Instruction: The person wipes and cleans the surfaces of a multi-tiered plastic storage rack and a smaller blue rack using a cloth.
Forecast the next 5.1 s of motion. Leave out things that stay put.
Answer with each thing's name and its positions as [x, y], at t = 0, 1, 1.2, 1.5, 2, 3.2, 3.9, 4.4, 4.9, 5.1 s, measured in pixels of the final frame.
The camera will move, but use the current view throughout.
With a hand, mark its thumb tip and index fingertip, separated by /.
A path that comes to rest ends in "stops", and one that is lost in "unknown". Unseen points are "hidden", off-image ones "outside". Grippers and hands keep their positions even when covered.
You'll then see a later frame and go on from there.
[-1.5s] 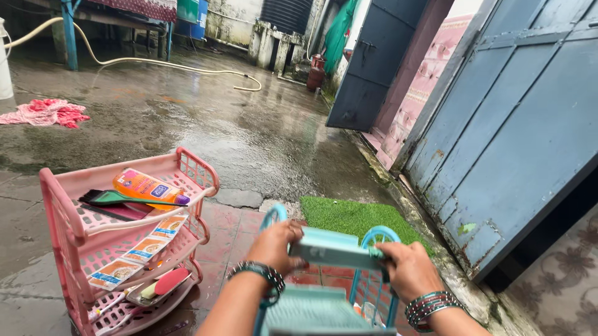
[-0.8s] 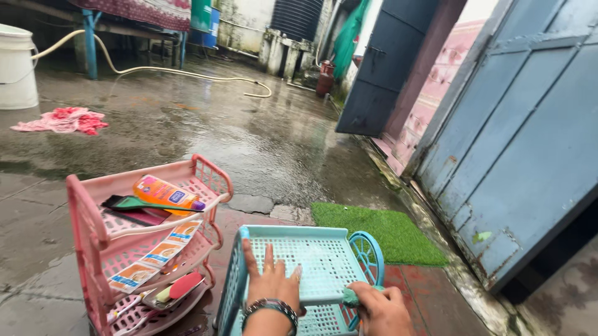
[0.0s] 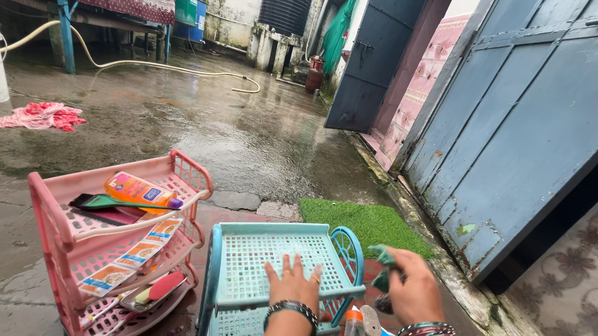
blue plastic tiered rack: [278, 278] [273, 305] [274, 300] [277, 290] [278, 290] [311, 312] [311, 307] [311, 296] [332, 306] [331, 315]
green scrub cloth: [382, 261] [351, 256] [348, 257] [338, 235] [363, 280] [359, 267] [283, 302] [298, 320] [323, 322] [342, 294]
steel wool scrubber: [384, 302] [374, 289] [372, 287] [370, 283] hidden [378, 306] hidden hidden hidden outside
left hand: [329, 324]/[317, 266] outside/[329, 295] [351, 333]/[329, 298] [353, 328]/[328, 297] outside/[320, 293] [285, 303]/[276, 292] [260, 296]/[266, 279] [260, 299]/[266, 284] [286, 308]/[285, 293] outside/[303, 311]
right hand: [393, 267]/[385, 247] [363, 273]/[353, 263] [358, 265]/[350, 256] [346, 243]/[342, 240] [374, 294]/[362, 282] [364, 272]/[353, 258] [303, 306]/[285, 298] [313, 329]/[293, 313] [342, 331]/[318, 321] [349, 302]/[336, 287]

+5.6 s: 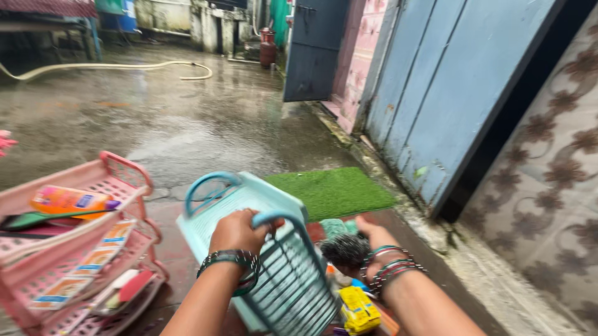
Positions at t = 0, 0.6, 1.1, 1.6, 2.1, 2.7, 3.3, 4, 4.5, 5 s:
blue plastic tiered rack: [262, 252] [205, 261] [207, 252] [214, 252] [221, 249] [224, 245] [217, 251] [211, 253] stops
green scrub cloth: [336, 229] [213, 194] [262, 195] [226, 194] [237, 197] [252, 198] [271, 232] [209, 222] [207, 208] [211, 217]
steel wool scrubber: [345, 250] [232, 213] [272, 228] [241, 209] hidden hidden hidden [224, 252] [219, 231] [227, 231]
left hand: [282, 220]/[264, 217] [200, 191]/[190, 206] [196, 198]/[182, 208] [215, 196]/[194, 203] [215, 197]/[194, 205] [213, 197]/[191, 206] [203, 193]/[180, 202] [200, 194]/[179, 201] [194, 189]/[192, 204] [199, 190]/[192, 208]
right hand: [357, 215]/[345, 227] [220, 222]/[224, 190] [261, 213]/[273, 196] [234, 209]/[235, 196] [240, 210]/[244, 198] [256, 218]/[256, 202] [268, 244]/[267, 226] [216, 251]/[208, 225] [210, 232]/[205, 209] [212, 233]/[214, 212]

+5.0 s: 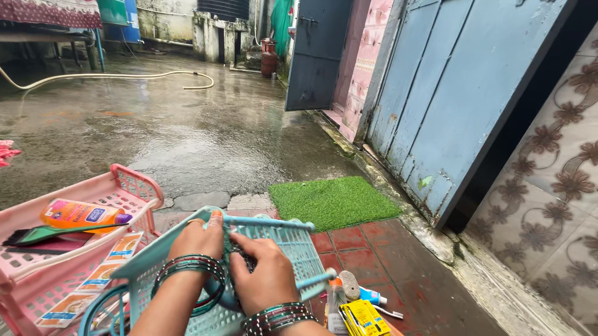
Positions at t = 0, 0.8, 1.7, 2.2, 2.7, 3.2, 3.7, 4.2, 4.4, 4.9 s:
blue plastic tiered rack: [224, 275] [220, 279] [217, 286] [255, 301] [247, 311] [246, 302] [248, 302] [252, 303] [247, 302] [249, 299]
green scrub cloth: [230, 243] [267, 283] [201, 299] [252, 284] [279, 291] [260, 292] [255, 296] [256, 278] [242, 261] [243, 259]
steel wool scrubber: [246, 258] [282, 304] [225, 310] [271, 299] hidden hidden hidden hidden hidden hidden
left hand: [215, 213]/[207, 231] [203, 214]/[190, 230] [199, 221]/[182, 232] [186, 260]/[187, 277] outside/[221, 269] [257, 331]/[217, 265] outside/[219, 266] [267, 312]/[213, 267] [266, 312]/[216, 271] [265, 315]/[218, 276]
right hand: [232, 260]/[233, 238] [272, 307]/[267, 292] [215, 318]/[219, 295] [259, 304]/[256, 286] [286, 305]/[282, 297] [274, 310]/[263, 298] [262, 321]/[256, 307] [261, 287]/[257, 277] [249, 263]/[245, 257] [253, 267]/[247, 265]

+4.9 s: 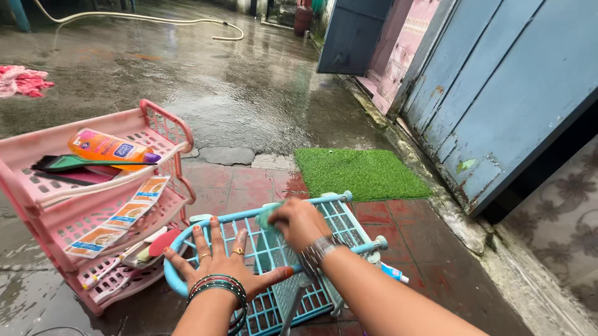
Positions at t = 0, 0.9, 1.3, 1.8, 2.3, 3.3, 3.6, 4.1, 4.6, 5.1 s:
blue plastic tiered rack: [273, 259] [271, 260] [277, 260] [281, 257] [276, 258] [293, 263] [282, 259] [278, 257] [256, 273] [254, 269]
green scrub cloth: [267, 218] [266, 244] [260, 224] [254, 247] [258, 245] [242, 231] [234, 218] [291, 241] [309, 221] [312, 241]
left hand: [290, 278]/[241, 232] [281, 279]/[230, 224] [277, 294]/[228, 231] [258, 311]/[222, 224] [257, 318]/[223, 230] [238, 264]/[229, 231] [253, 309]/[223, 232] [230, 292]/[217, 227] [287, 302]/[265, 226] [293, 299]/[271, 248]
right hand: [278, 227]/[271, 224] [269, 263]/[266, 259] [264, 231]/[262, 230] [267, 261]/[253, 249] [270, 269]/[257, 256] [240, 267]/[237, 253] [245, 245]/[229, 226] [303, 263]/[289, 244] [324, 236]/[316, 217] [319, 258]/[309, 246]

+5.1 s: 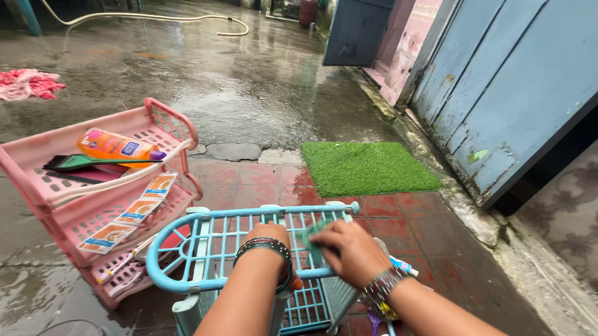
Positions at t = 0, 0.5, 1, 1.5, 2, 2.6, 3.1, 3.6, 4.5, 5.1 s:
green scrub cloth: [315, 234] [305, 228] [307, 227] [290, 216] [292, 235] [299, 270] [298, 252] [324, 236] [321, 236] [314, 221]
left hand: [296, 293]/[274, 242] [293, 286]/[276, 228] [303, 290]/[284, 222] [292, 251]/[291, 224] [287, 237]/[270, 213] [276, 243]/[270, 216] [282, 259]/[281, 218] [319, 289]/[299, 224] [311, 251]/[302, 229] [311, 257]/[305, 239]
right hand: [322, 251]/[311, 239] [314, 254]/[300, 241] [322, 236]/[303, 225] [292, 238]/[291, 234] [300, 248]/[289, 243] [301, 269]/[291, 262] [303, 271]/[296, 268] [336, 244]/[331, 235] [324, 237]/[323, 235] [319, 222]/[316, 220]

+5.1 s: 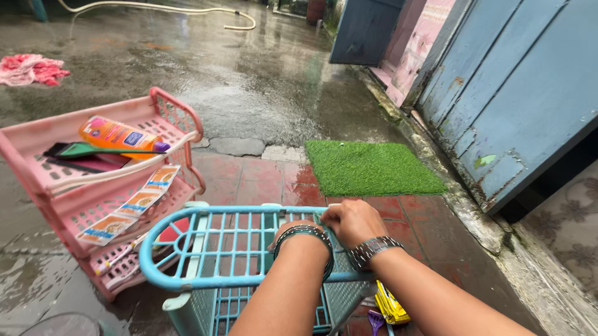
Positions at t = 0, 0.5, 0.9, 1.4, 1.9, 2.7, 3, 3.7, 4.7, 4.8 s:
green scrub cloth: [322, 220] [333, 230] [336, 210] [346, 229] [348, 228] [352, 229] [356, 238] [363, 255] [358, 255] [356, 253]
left hand: [318, 257]/[311, 238] [328, 247]/[316, 227] [325, 253]/[325, 227] [329, 228]/[314, 229] [326, 237]/[314, 232] [329, 230]/[319, 227] [324, 226]/[305, 229] [317, 241]/[313, 224] [305, 259]/[306, 222] [303, 287]/[307, 225]
right hand: [328, 222]/[325, 220] [346, 222]/[340, 218] [341, 217]/[339, 214] [356, 222]/[352, 218] [355, 230]/[352, 225] [360, 234]/[358, 227] [362, 241]/[358, 233] [373, 251]/[368, 245] [362, 255]/[359, 250] [363, 252]/[360, 246]

